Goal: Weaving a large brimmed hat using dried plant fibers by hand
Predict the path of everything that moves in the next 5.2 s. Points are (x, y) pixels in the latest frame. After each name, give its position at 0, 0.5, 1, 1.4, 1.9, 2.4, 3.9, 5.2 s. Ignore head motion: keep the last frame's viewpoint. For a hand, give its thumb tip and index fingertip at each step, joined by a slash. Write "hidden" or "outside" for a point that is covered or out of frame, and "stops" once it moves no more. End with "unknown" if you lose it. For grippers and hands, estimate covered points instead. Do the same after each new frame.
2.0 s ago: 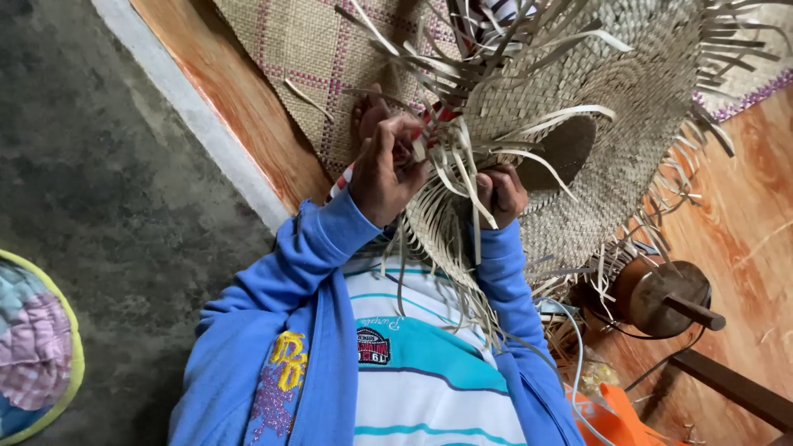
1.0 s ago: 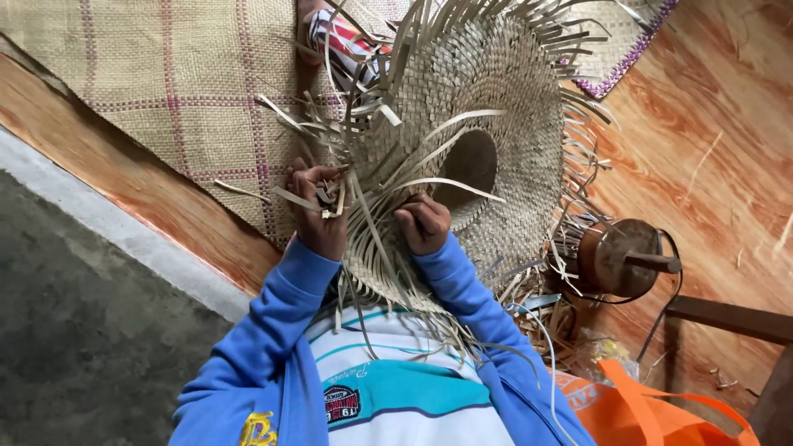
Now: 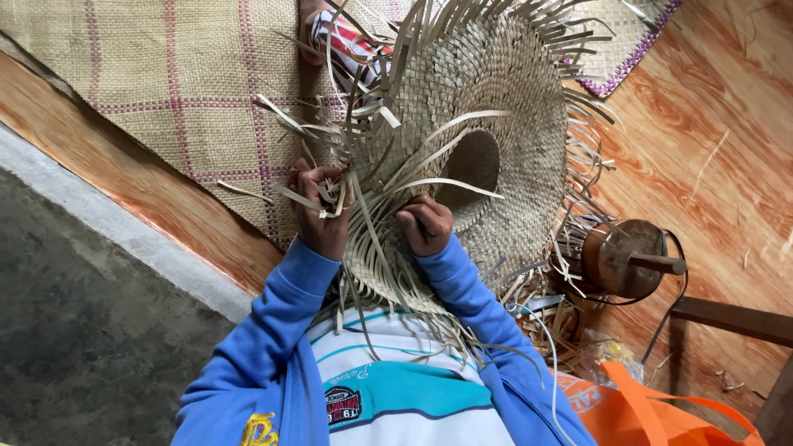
left hand: (351, 178)/(341, 177) (347, 182)/(340, 181) (349, 186)/(342, 187) (350, 183)/(343, 186) (349, 185)/(343, 186) (346, 178)/(341, 180) (311, 203)/(306, 193) (330, 207)/(332, 207)

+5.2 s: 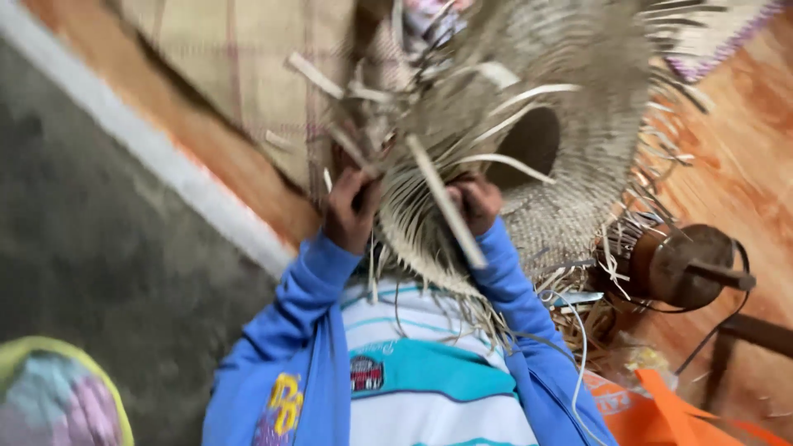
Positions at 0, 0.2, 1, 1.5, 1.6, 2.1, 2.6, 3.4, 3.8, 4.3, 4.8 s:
woven wide-brimmed straw hat: (525, 142) (535, 148) (529, 158) (523, 159) stops
left hand: (380, 181)/(382, 181) (386, 181)/(386, 177) (367, 172)/(373, 176) (369, 170)/(374, 178) (374, 177)/(370, 184) (358, 173)/(352, 157) (365, 171)/(357, 151) (364, 171)/(357, 150) (357, 171)/(349, 149) (354, 170)/(346, 150) (374, 193)/(350, 202)

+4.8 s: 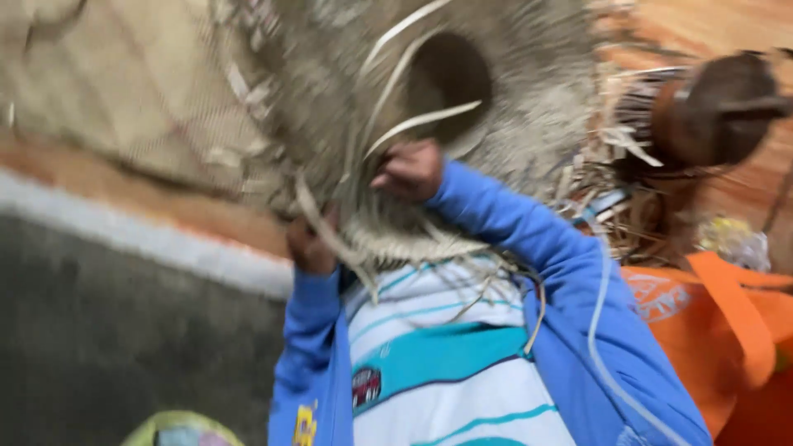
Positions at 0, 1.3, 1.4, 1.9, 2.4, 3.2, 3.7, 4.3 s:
woven wide-brimmed straw hat: (444, 89) (418, 93) (418, 106) (450, 128) (453, 138) stops
left hand: (339, 206)/(325, 227) (271, 249)/(253, 237) (305, 248)/(302, 238) (375, 239)/(357, 247) (376, 250)/(364, 223) (377, 250)/(371, 229) (374, 245)/(368, 224) (376, 245)/(367, 222)
right hand: (371, 183)/(387, 180) (408, 279)/(383, 268) (404, 276)/(380, 270) (419, 256)/(402, 244) (413, 265)/(406, 253) (412, 270)/(411, 259) (412, 253)/(409, 249) (410, 251)/(408, 249)

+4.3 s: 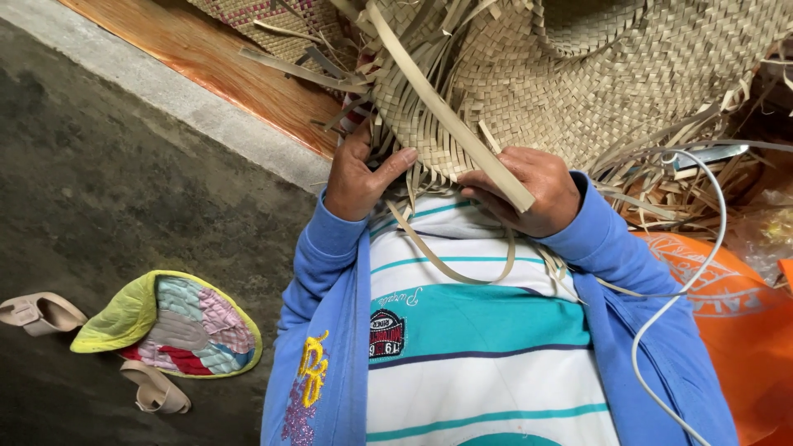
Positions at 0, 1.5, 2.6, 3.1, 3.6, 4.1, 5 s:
woven wide-brimmed straw hat: (592, 35) outside outside outside outside outside outside
left hand: (415, 155)/(410, 119) (355, 107)/(349, 100) (341, 79)/(347, 50) (357, 61)/(363, 47) (349, 55)/(351, 40) (354, 46)/(357, 29) (357, 24)/(350, 25)
right hand: (465, 183)/(461, 177) (424, 139)/(408, 141) (356, 105)/(346, 98) (343, 82)/(338, 70) (334, 78)/(328, 64) (327, 49)/(322, 45) (349, 47)/(343, 52)

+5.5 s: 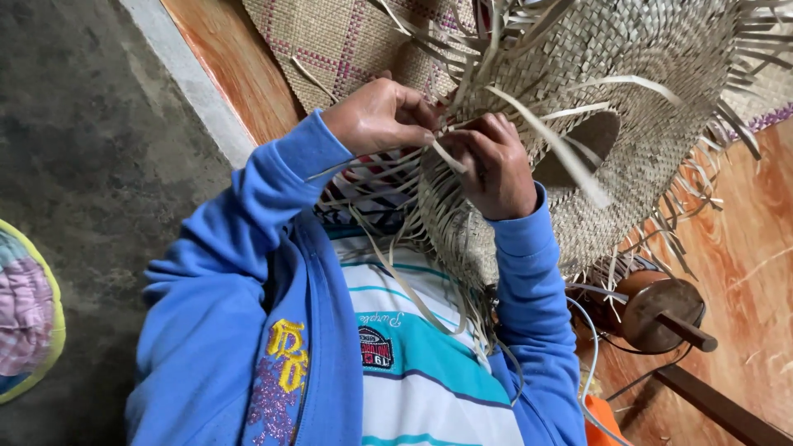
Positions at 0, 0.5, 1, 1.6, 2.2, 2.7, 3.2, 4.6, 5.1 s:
loose dried fiber strip: (315, 79) (315, 79) (315, 79) (359, 86) (384, 96) outside hidden (600, 23) (589, 49)
left hand: (426, 142)/(432, 133) (387, 107)/(385, 108) (310, 79)/(314, 86) (314, 70)/(308, 74) (304, 68)/(303, 76) (379, 168)/(383, 173) (403, 146)/(406, 123) (451, 107)/(441, 131) (457, 135)/(428, 173)
right hand: (455, 151)/(445, 141) (425, 160)/(438, 149) (507, 227)/(508, 225) (389, 249)/(393, 238) (407, 243)/(403, 228) (490, 242)/(428, 247) (448, 224)/(424, 234) (479, 142)/(474, 129) (457, 165)/(456, 167)

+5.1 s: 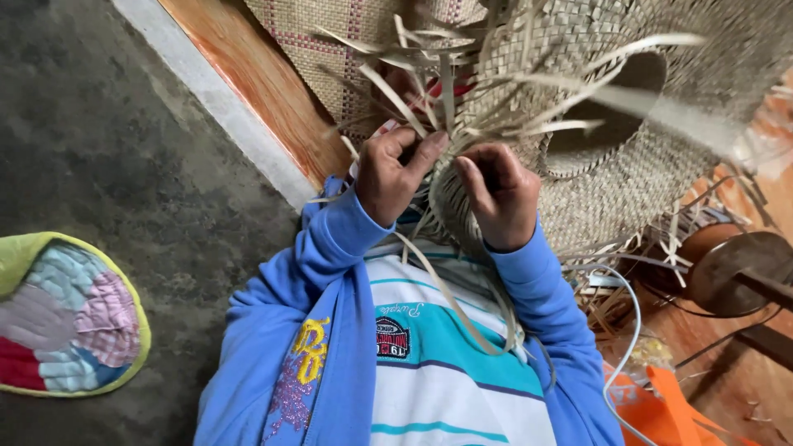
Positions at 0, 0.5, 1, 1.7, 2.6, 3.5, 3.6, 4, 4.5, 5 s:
woven wide-brimmed straw hat: (603, 111) (598, 124) (580, 135) (575, 139) stops
left hand: (444, 130)/(425, 174) (423, 136)/(423, 166) (427, 162)/(421, 159) (417, 171)/(414, 148) (424, 145)/(422, 155) (419, 149)/(421, 143) (419, 152)/(418, 145) (410, 145)/(408, 150) (440, 144)/(423, 163) (410, 145)/(411, 149)
right hand: (458, 157)/(458, 159) (436, 158)/(441, 164) (437, 155)/(443, 161) (437, 152)/(438, 162) (431, 154)/(434, 158) (430, 158)/(434, 162) (429, 156)/(431, 161) (430, 157)/(436, 162) stops

